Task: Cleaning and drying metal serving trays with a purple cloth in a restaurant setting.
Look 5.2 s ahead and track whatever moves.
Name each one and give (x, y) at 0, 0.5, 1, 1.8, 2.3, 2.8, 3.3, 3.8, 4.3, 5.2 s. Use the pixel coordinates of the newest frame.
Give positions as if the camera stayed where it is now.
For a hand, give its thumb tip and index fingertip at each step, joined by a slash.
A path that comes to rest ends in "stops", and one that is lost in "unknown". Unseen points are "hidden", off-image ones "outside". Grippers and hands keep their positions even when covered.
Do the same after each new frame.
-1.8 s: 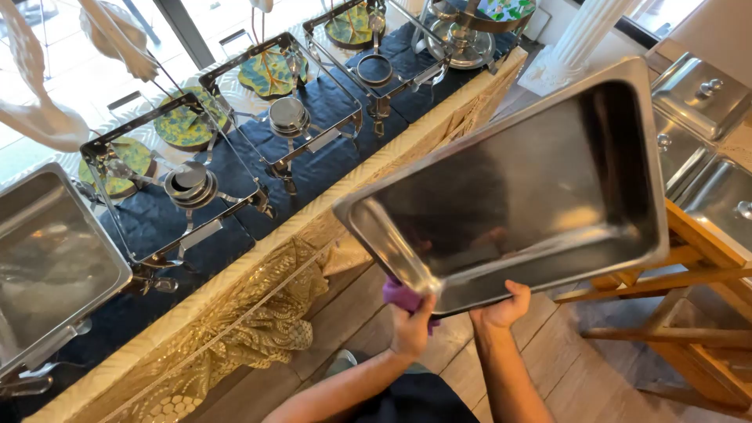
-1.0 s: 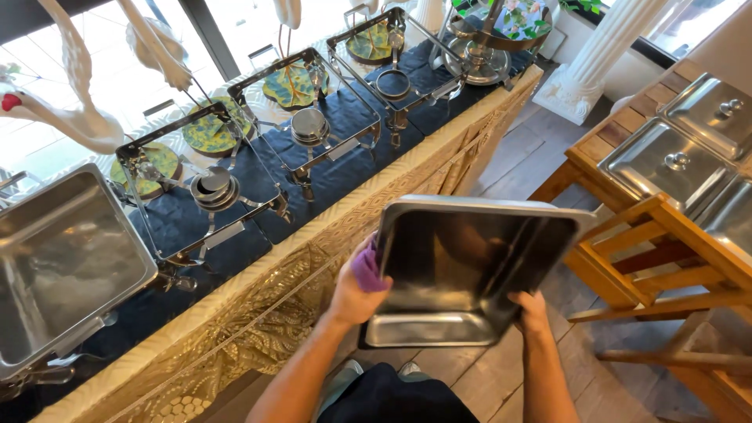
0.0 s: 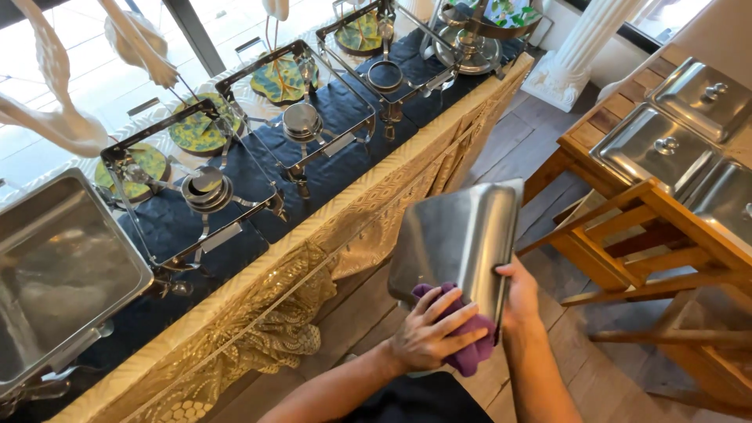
purple cloth: (462, 331) (457, 281) (409, 215) (369, 218) (336, 242) (338, 231) (434, 274) (509, 323) (439, 265) (423, 311)
steel serving tray: (456, 258) (453, 279) (438, 291) (439, 300) (427, 303) (463, 261) (470, 240) (477, 251) (512, 259) (395, 298)
left hand: (457, 350)/(482, 333) (471, 308)/(464, 257) (416, 212)/(420, 213) (379, 222)/(382, 216) (342, 234)/(346, 231) (328, 231)/(338, 219) (443, 289)/(423, 247) (504, 336)/(523, 309) (450, 282)/(435, 246) (429, 324)/(431, 294)
right hand: (499, 267)/(485, 242) (490, 279)/(460, 266) (469, 303)/(458, 294) (500, 328)/(485, 323) (493, 323)/(479, 317) (552, 300)/(525, 290) (536, 284)/(509, 267) (541, 293)/(513, 280) (572, 305)/(548, 293) (456, 291)/(433, 302)

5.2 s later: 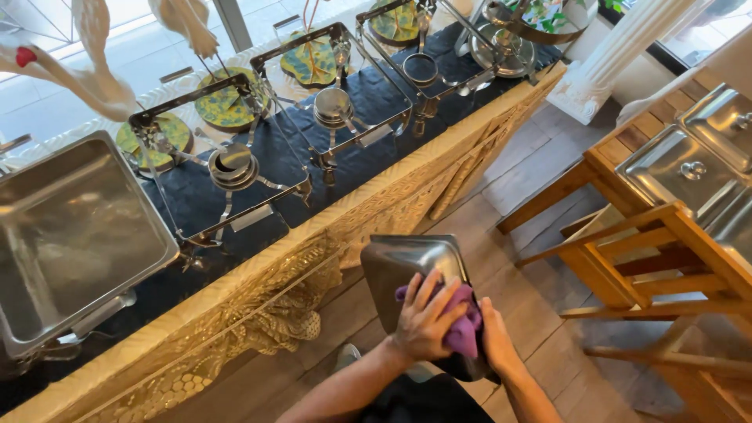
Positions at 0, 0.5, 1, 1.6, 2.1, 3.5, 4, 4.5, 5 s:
purple cloth: (456, 317) (433, 321) (353, 288) (295, 322) (291, 319) (332, 350) outside outside outside
steel serving tray: (423, 300) (401, 301) (404, 315) (348, 339) (351, 314) (371, 306) (319, 392) outside outside
left hand: (460, 331)/(467, 301) (442, 334)/(443, 306) (371, 294)/(360, 271) (297, 304)/(305, 316) (300, 309)/(313, 317) (342, 337)/(351, 343) outside outside outside
right hand: (484, 299)/(457, 307) (464, 297)/(435, 302) (419, 312)/(417, 317) (362, 363)/(378, 346) (348, 343)/(364, 324) (394, 330)/(393, 317) outside/(349, 403) outside/(208, 419) outside

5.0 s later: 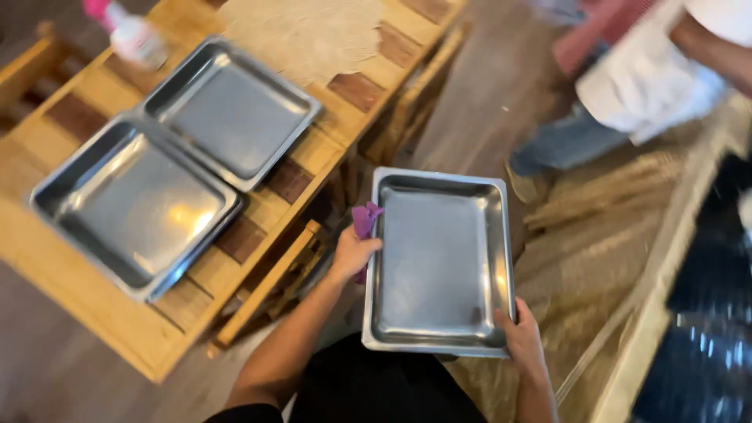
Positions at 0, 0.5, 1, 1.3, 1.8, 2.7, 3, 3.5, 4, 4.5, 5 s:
purple cloth: (364, 226) (204, 312) (139, 344) (150, 320) (163, 277) (166, 290) (188, 302) outside outside outside outside
steel serving tray: (437, 261) (298, 241) (188, 221) (179, 221) (162, 195) (174, 189) (174, 189) (174, 189) hidden hidden hidden
left hand: (378, 243)/(377, 230) (224, 312)/(198, 287) (156, 343)/(128, 323) (157, 314)/(146, 308) (168, 277)/(148, 276) (169, 282)/(147, 287) (186, 296)/(160, 300) outside outside outside outside
right hand: (497, 310)/(497, 298) (382, 259)/(379, 245) (267, 223)/(262, 211) (249, 210)/(245, 202) (227, 179)/(223, 167) (207, 156)/(201, 141) (211, 277)/(192, 276) outside outside outside outside

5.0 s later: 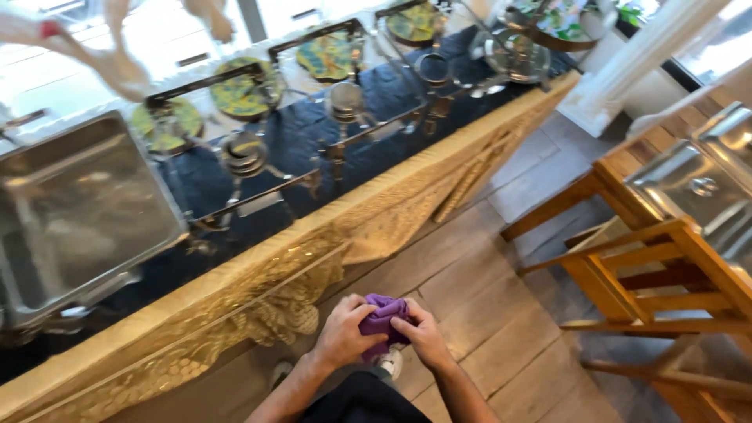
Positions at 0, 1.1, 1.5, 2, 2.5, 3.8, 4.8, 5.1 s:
purple cloth: (384, 322) (52, 363) (28, 327) outside outside outside outside outside
steel serving tray: (78, 217) (78, 217) (78, 217) (78, 217) (52, 200) (52, 193) (32, 232) (22, 236)
left hand: (383, 339)/(375, 311) (36, 345)/(44, 333) (3, 312)/(13, 298) outside outside outside outside outside
right hand: (394, 321)/(389, 315) (196, 246)/(196, 238) (166, 244)/(169, 233) (107, 233)/(113, 220) (104, 196)/(120, 168) (100, 190)/(106, 186) (98, 209)/(93, 203) (86, 226)/(86, 213)

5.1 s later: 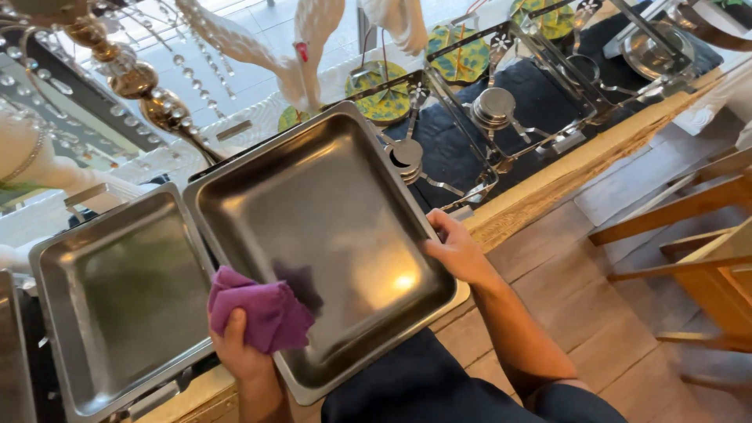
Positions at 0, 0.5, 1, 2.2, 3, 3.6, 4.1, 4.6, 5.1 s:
purple cloth: (261, 313) (388, 301) (619, 367) outside outside outside outside outside outside
steel serving tray: (323, 249) (488, 271) outside outside outside outside outside outside outside
left hand: (237, 315)/(230, 284) (388, 297)/(382, 275) (599, 377)/(621, 343) outside outside outside outside outside outside
right hand: (422, 246)/(415, 233) (545, 305)/(519, 289) outside outside outside outside outside outside outside

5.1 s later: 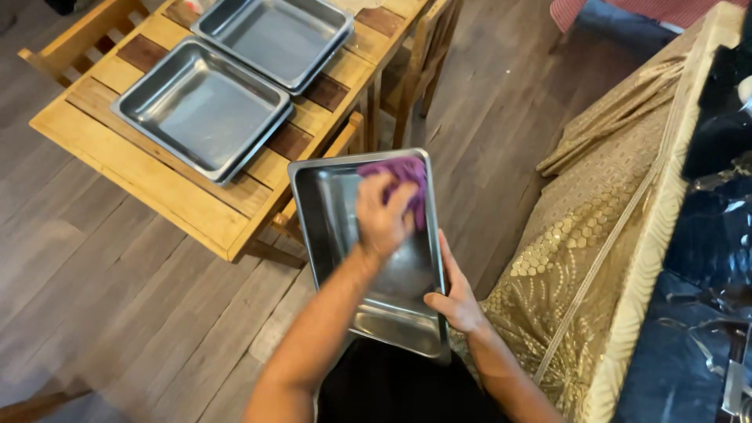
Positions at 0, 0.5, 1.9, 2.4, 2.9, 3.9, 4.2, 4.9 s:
purple cloth: (397, 188) (310, 147) (426, 126) (483, 124) (438, 134) (362, 208) (323, 137) (436, 265)
steel serving tray: (372, 253) (380, 206) (411, 231) (429, 232) (433, 225) (484, 170) (426, 202) (525, 154)
left hand: (406, 205)/(412, 181) (321, 162)/(327, 146) (418, 143)/(421, 131) (477, 151)/(504, 113) (433, 152)/(455, 106) (370, 211)/(358, 201) (335, 140)/(317, 127) (450, 263)/(444, 247)
right hand: (430, 298)/(438, 232) (441, 254)/(443, 193) (474, 275)/(477, 223) (499, 280)/(490, 217) (497, 270)/(491, 206) (520, 253)/(519, 217) (489, 268)/(488, 218) (483, 264)/(525, 241)

